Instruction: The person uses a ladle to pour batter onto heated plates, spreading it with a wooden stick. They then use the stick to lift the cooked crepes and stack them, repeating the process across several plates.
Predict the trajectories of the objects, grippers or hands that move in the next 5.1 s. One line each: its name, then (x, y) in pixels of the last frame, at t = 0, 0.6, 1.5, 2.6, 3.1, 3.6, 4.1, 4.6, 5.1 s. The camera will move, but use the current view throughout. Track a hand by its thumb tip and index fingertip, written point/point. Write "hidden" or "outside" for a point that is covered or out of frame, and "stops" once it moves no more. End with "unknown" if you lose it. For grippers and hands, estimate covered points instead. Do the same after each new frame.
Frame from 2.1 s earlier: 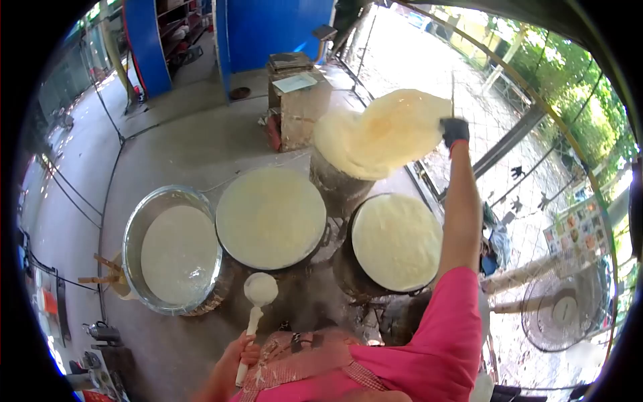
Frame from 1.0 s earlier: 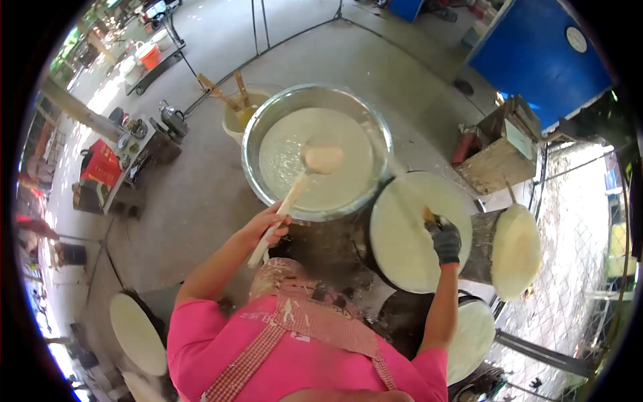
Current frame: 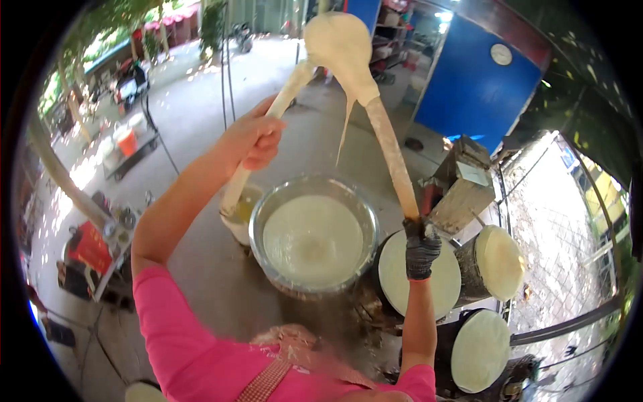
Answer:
batter-coated ladle: (286, 95) (381, 279) outside outside outside outside outside outside (429, 401)
flat wooden spreading stick: (390, 151) (396, 315) outside outside outside outside outside outside outside
left hand: (285, 135)/(289, 113) (360, 298)/(360, 289) outside outside outside outside outside outside outside/(423, 400)
right hand: (407, 225)/(409, 219) (396, 365)/(390, 367) outside outside outside outside outside outside outside

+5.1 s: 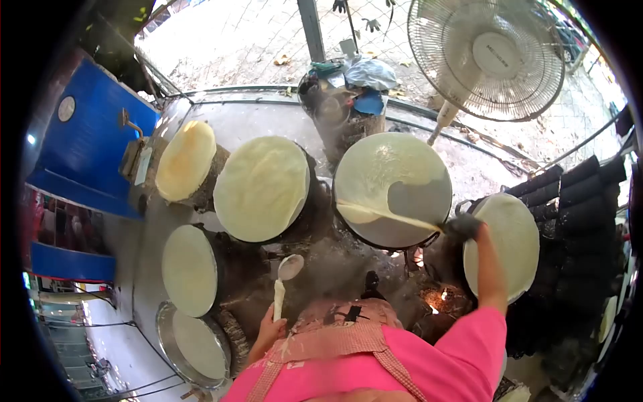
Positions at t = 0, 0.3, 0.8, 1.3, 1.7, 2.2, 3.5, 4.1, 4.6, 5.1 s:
batter-coated ladle: (279, 294) (262, 298) (238, 322) (250, 324) (274, 310) (295, 303) (311, 236) (302, 274) (269, 308) (245, 354)
flat wooden spreading stick: (390, 215) (426, 252) (381, 249) (361, 233) (379, 250) (440, 201) (405, 211) (363, 240) (336, 218) (257, 261)
left hand: (285, 321)/(277, 301) (262, 320)/(258, 300) (233, 345)/(238, 328) (244, 345)/(255, 332) (266, 331)/(275, 318) (292, 326)/(294, 310) (311, 246)/(308, 251) (302, 283)/(305, 283) (269, 318)/(274, 311) (248, 364)/(251, 361)
right hand: (449, 231)/(448, 230) (418, 301)/(419, 297) (375, 292)/(381, 292) (382, 273)/(384, 271) (393, 280)/(394, 279) (439, 240)/(443, 241) (426, 265)/(431, 267) (387, 299)/(396, 292) (358, 275)/(371, 274) (280, 220)/(276, 216)

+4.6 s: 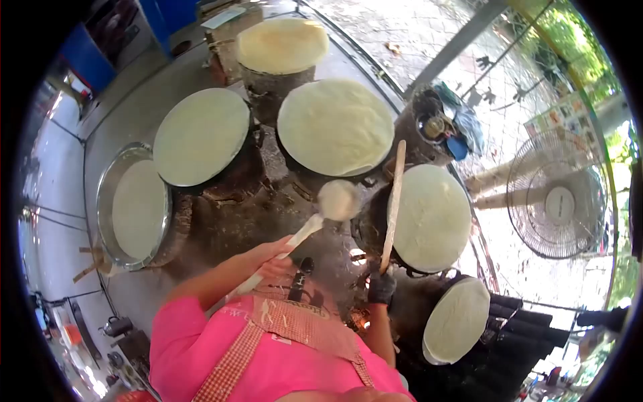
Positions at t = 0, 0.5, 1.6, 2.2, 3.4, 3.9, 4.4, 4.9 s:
batter-coated ladle: (299, 237) (210, 262) (172, 204) (116, 229) hidden (87, 221) (293, 137) (326, 100)
flat wooden spreading stick: (393, 206) (290, 181) (336, 33) (151, 132) (45, 167) (142, 200) (388, 192) (405, 122)
thin round crepe: (336, 128) (333, 122) (284, 48) stops
left hand: (292, 247)/(301, 243) (206, 275)/(211, 274) (173, 220)/(175, 217) (120, 238)/(121, 231) unknown
right hand: (373, 262)/(382, 269) (349, 167)/(348, 162) (315, 53)/(316, 55) (177, 118)/(181, 115) (75, 185)/(80, 183) (190, 223)/(187, 226) (390, 256)/(393, 251) (382, 179)/(381, 174)

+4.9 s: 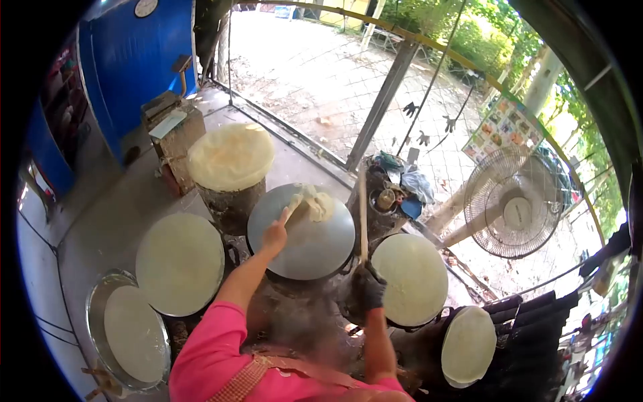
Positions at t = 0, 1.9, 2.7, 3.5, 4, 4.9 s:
batter-coated ladle: (288, 213) (233, 279) (229, 311) (214, 331) (188, 343) (208, 349)
flat wooden spreading stick: (363, 214) (314, 220) (301, 240) (306, 255) (269, 282) (329, 262)
left hand: (283, 228)/(284, 209) (234, 303)/(227, 283) (243, 335)/(230, 321) (226, 355)/(213, 338) (193, 366)/(186, 345) (204, 372)/(214, 359)
right hand: (359, 270)/(356, 266) (346, 245)/(343, 241) (344, 240)/(340, 239) (357, 250)/(354, 247) (289, 316)/(295, 311) (334, 303)/(334, 303)

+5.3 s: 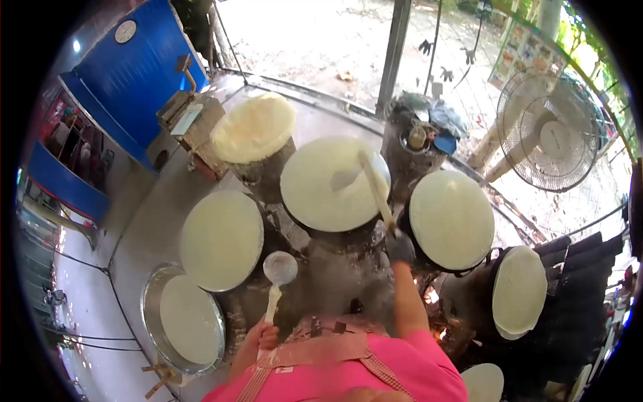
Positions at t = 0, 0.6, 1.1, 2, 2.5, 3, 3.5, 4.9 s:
batter-coated ladle: (272, 303) (282, 305) (260, 292) (313, 218) (310, 272) (414, 342) (446, 318) (463, 396)
flat wooden spreading stick: (378, 193) (365, 174) (351, 198) (344, 212) (356, 243) (471, 335) (501, 281) hidden
thin round crepe: (519, 291) (519, 291) (519, 291) (519, 291) (519, 291) (519, 291) (519, 291) outside
left hand: (268, 325)/(275, 311) (280, 328)/(284, 317) (256, 311)/(257, 313) (319, 224)/(313, 228) (307, 274)/(306, 280) (407, 337)/(417, 348) (441, 319)/(441, 322) (458, 394)/(460, 400)
right hand: (385, 239)/(388, 241) (379, 200)/(380, 203) (373, 234)/(371, 231) (369, 256)/(372, 253) (366, 303)/(379, 292) (444, 381)/(449, 382) (489, 330)/(497, 328) outside

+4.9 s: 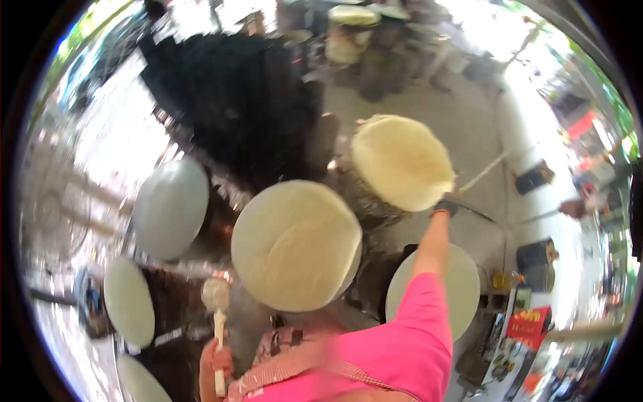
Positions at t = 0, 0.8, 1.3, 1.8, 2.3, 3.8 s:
batter-coated ladle: (219, 330) (248, 289) (205, 315) (210, 399) outside hidden
flat wooden spreading stick: (478, 177) (295, 284) (288, 284) (219, 335) outside outside
thin round crepe: (403, 162) (379, 189) (379, 189) (379, 189) hidden hidden
left hand: (215, 339)/(223, 334) (254, 291)/(251, 288) (205, 319)/(210, 320) outside/(215, 399) outside unknown
right hand: (448, 193)/(448, 200) (325, 335)/(326, 325) (316, 331)/(322, 329) (271, 352)/(267, 350) outside outside

